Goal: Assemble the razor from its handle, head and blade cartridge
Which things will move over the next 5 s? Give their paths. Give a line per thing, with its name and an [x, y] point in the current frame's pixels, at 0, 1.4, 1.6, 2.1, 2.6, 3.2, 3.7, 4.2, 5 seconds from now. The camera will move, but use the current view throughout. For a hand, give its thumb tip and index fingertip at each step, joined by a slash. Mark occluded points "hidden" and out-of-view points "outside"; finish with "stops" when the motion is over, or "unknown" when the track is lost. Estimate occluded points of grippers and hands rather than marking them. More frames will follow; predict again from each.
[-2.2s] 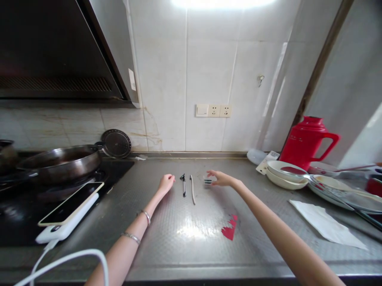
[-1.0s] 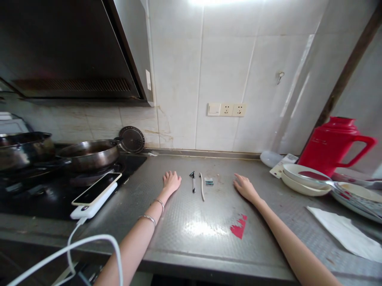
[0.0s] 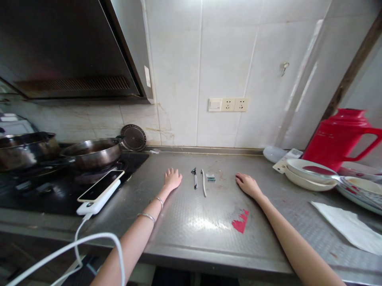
black and silver razor handle: [196, 180] hidden [193, 176] [187, 174] [188, 175] [188, 175] [188, 176] [190, 174] [195, 171]
right hand: [237, 179]/[235, 177] [238, 179]/[235, 177] [238, 179]/[235, 177] [238, 179]/[235, 177] [238, 179]/[235, 177] [238, 179]/[235, 176] [238, 179]/[235, 177] [238, 179]/[235, 176] [201, 164]/[199, 167]

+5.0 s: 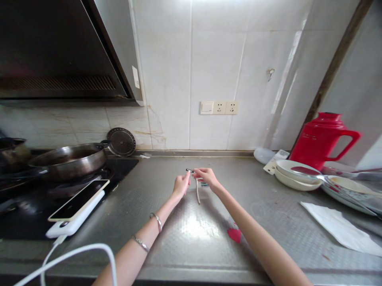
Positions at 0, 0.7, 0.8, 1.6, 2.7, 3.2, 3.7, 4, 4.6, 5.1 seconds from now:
white toothbrush: [198, 191] [198, 191] [198, 191] [198, 191] [198, 191] [198, 191] [198, 191] [197, 188] [205, 167] [206, 166]
left hand: [189, 171]/[189, 184] [188, 171]/[188, 183] [188, 170]/[188, 183] [190, 172]/[189, 184] [186, 170]/[187, 182] [182, 168]/[184, 180] [184, 169]/[185, 181] [184, 171]/[186, 182] [186, 172]/[188, 177] [193, 175]/[190, 174]
right hand: [194, 169]/[192, 172] [191, 169]/[190, 172] [191, 168]/[189, 172] [194, 169]/[190, 172] [196, 173]/[193, 175] [190, 170]/[189, 170] [198, 180]/[200, 183] [196, 187]/[199, 189] [207, 174]/[206, 181] [210, 168]/[209, 169]

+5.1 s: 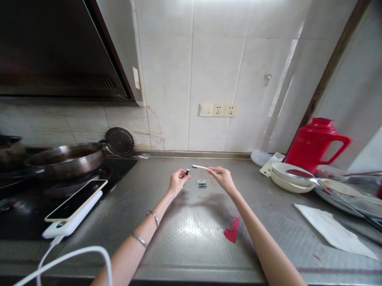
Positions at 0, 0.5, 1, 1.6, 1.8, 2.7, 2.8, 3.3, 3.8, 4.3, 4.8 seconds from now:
white toothbrush: [204, 168] [201, 172] [202, 173] [197, 174] [198, 172] [196, 171] [196, 171] stops
right hand: [208, 170]/[207, 171] [206, 173]/[204, 175] [206, 174]/[205, 175] [203, 175]/[202, 176] [203, 174]/[202, 175] [201, 172]/[200, 173] [201, 173]/[201, 173] stops

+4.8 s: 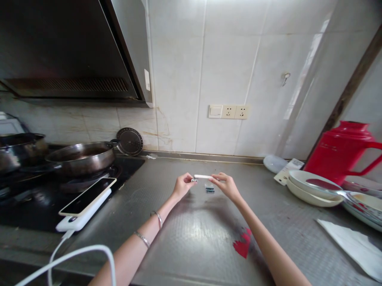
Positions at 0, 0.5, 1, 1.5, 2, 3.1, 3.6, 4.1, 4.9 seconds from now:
white toothbrush: [206, 177] [207, 176] [216, 166] [208, 169] [207, 188] [208, 187] [206, 189] [204, 190] [202, 192]
right hand: [211, 179]/[210, 178] [212, 178]/[211, 178] [219, 172]/[215, 169] [210, 183]/[206, 174] [207, 201]/[205, 188] [209, 205]/[208, 188] [207, 203]/[207, 189] [204, 206]/[205, 191] [202, 208]/[204, 193]

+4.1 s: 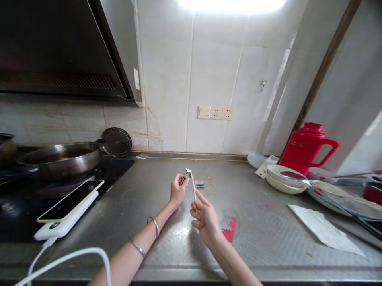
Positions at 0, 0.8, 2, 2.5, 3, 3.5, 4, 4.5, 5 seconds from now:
white toothbrush: [194, 186] [193, 188] [196, 186] [198, 182] [195, 188] [197, 188] [200, 185] [197, 185] [207, 172]
right hand: [195, 199]/[195, 187] [193, 202]/[194, 189] [195, 201]/[196, 187] [197, 198]/[198, 186] [196, 200]/[196, 189] [199, 200]/[198, 190] [199, 199]/[199, 190] [197, 199]/[197, 192] [207, 179]/[205, 176]

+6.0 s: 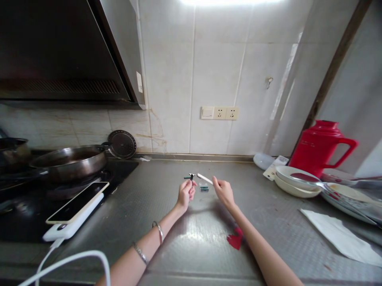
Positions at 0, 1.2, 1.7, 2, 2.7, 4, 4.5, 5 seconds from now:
black and silver razor handle: [191, 183] [195, 190] [193, 185] stops
white toothbrush: [207, 180] [207, 179] [212, 178] [212, 178] [211, 179] [199, 186] [203, 183] [203, 180]
right hand: [213, 178]/[217, 191] [214, 176]/[218, 189] [217, 174]/[223, 187] [219, 173]/[225, 187] [218, 175]/[223, 187] [200, 191]/[201, 196] stops

